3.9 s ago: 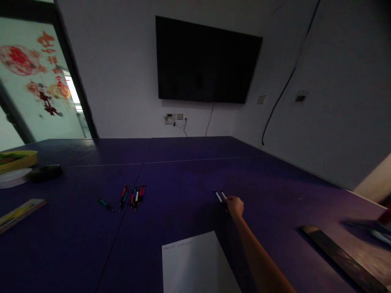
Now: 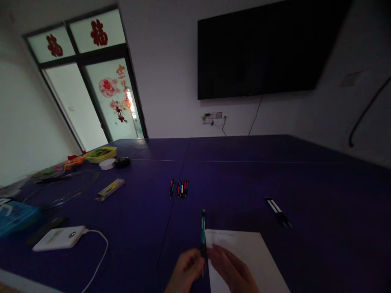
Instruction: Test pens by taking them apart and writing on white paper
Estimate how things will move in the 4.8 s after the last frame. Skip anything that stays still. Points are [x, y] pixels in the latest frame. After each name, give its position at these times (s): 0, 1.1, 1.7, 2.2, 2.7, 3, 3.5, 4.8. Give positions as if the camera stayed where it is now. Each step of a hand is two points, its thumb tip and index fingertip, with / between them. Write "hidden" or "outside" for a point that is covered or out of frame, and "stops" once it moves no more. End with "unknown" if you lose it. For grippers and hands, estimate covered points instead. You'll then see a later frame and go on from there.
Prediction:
green pen: [203, 230] [213, 234] [215, 235] [221, 234] [213, 240] [211, 236] [209, 230] [211, 229]
black lower pen barrel: [203, 252] [210, 258] [212, 255] [215, 254] [215, 266] [217, 257] [215, 253] [217, 248]
left hand: [200, 254]/[199, 261] [209, 270]/[215, 289] [212, 262]/[220, 288] [215, 262]/[223, 285] [215, 256]/[217, 280] [215, 261]/[217, 276] [216, 233]/[217, 235] [215, 232]/[218, 236]

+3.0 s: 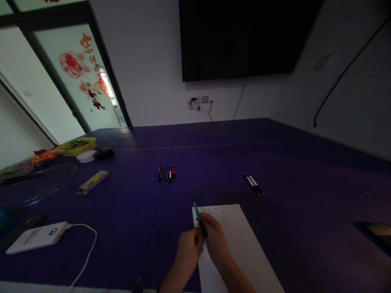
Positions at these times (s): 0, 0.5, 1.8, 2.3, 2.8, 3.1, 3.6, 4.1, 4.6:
green pen: [198, 213] [196, 208] [198, 207] [199, 208] [200, 208] [199, 206] [196, 201] [191, 200] [187, 201]
black lower pen barrel: [203, 230] [202, 227] [204, 223] [205, 225] [205, 228] [204, 227] [208, 234] [208, 236] [211, 216]
left hand: [202, 232]/[203, 244] [202, 210]/[203, 212] [202, 209]/[204, 212] [203, 212]/[204, 214] [205, 212]/[206, 215] [204, 212]/[204, 213] [202, 208]/[200, 208] [196, 204]/[194, 205] [192, 206]/[191, 206]
right hand: [200, 218]/[198, 218] [201, 220]/[199, 223] [206, 230]/[207, 231] [208, 231]/[205, 232] [207, 230]/[204, 233] [207, 233]/[205, 235] [210, 239]/[207, 241] [210, 242]/[208, 245] [211, 220]/[211, 221]

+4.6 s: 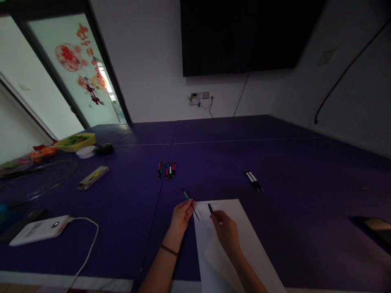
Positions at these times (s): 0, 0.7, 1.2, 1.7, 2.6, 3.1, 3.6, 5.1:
green pen: [188, 196] [192, 197] [194, 198] [197, 194] [211, 191] [216, 190] [218, 186] [216, 186]
black lower pen barrel: [211, 210] [225, 202] stops
thin pen refill: [195, 213] [200, 216] [201, 218] [205, 217] [216, 200] [231, 198] [231, 196] [190, 183]
left hand: [192, 200]/[192, 201] [198, 203]/[197, 204] [197, 203]/[197, 203] [203, 201]/[201, 203] unknown
right hand: [211, 214]/[211, 215] [226, 204]/[227, 200] unknown

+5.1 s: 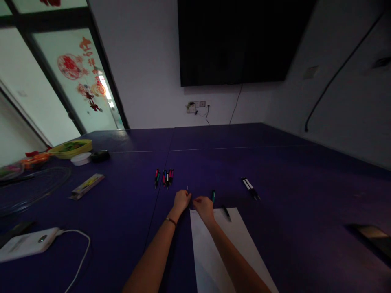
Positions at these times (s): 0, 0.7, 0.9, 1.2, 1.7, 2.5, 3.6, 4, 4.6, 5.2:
black lower pen barrel: [226, 212] [226, 212] [226, 212] [226, 212] [221, 215] [211, 221] [210, 230] [204, 225] [211, 228] [215, 211]
thin pen refill: [188, 191] [194, 195] [193, 195] [185, 193] [190, 198] [193, 200] stops
left hand: [191, 194]/[189, 200] [195, 196]/[191, 198] [195, 201]/[191, 201] [188, 199]/[186, 199] [190, 204]/[188, 206] [202, 214]/[203, 213] [203, 221]/[204, 223] [197, 217]/[196, 223] [204, 220]/[203, 221] [210, 200]/[209, 202]
right hand: [195, 201]/[192, 204] [203, 202]/[201, 204] [202, 199]/[201, 201] [201, 200]/[200, 201] [215, 199]/[213, 195] [213, 225]/[212, 227] [210, 229]/[206, 236] [207, 234]/[211, 240] [203, 232]/[203, 243] [223, 203]/[222, 207]

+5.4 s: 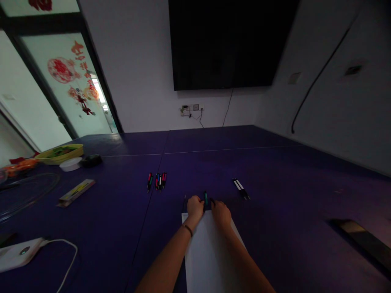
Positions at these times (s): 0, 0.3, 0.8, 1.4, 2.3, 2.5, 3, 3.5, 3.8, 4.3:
green pen: [206, 198] [206, 198] [205, 194] [204, 189] [211, 195] [209, 193] [207, 195] stops
left hand: [203, 202]/[202, 201] [204, 203]/[202, 202] [207, 198]/[204, 196] [204, 187]/[202, 192] [212, 193]/[210, 198] [208, 190]/[207, 198] [209, 195]/[205, 195] [179, 200]/[178, 203] [184, 205]/[182, 208] [182, 207]/[181, 208]
right hand: [213, 203]/[213, 205] [220, 207]/[216, 203] [214, 207]/[214, 208] [213, 212]/[210, 209] [216, 204]/[212, 202] [214, 206]/[212, 204] [215, 205]/[215, 205] [215, 199]/[214, 200] [191, 199]/[189, 201] [195, 198]/[193, 199]

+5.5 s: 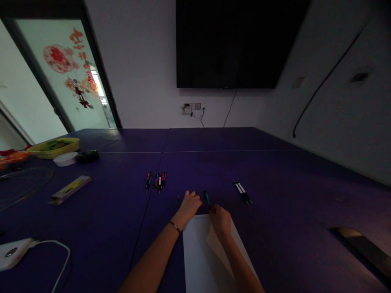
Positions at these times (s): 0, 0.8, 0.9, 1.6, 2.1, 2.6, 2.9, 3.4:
black lower pen barrel: [209, 214] [209, 214] [209, 214] [209, 214] [209, 214] [215, 206] [219, 203] [218, 203]
left hand: [200, 205]/[202, 210] [201, 205]/[209, 203] [200, 203]/[208, 200] [198, 194]/[200, 191] [177, 211]/[180, 209] [181, 214]/[184, 213] [181, 215]/[184, 214] [187, 204]/[188, 205]
right hand: [214, 212]/[211, 213] [216, 205]/[214, 204] [216, 204]/[213, 203] [216, 205]/[214, 203] [210, 206]/[211, 205] [211, 211]/[211, 214] [219, 206]/[217, 206] [217, 202]/[216, 200]

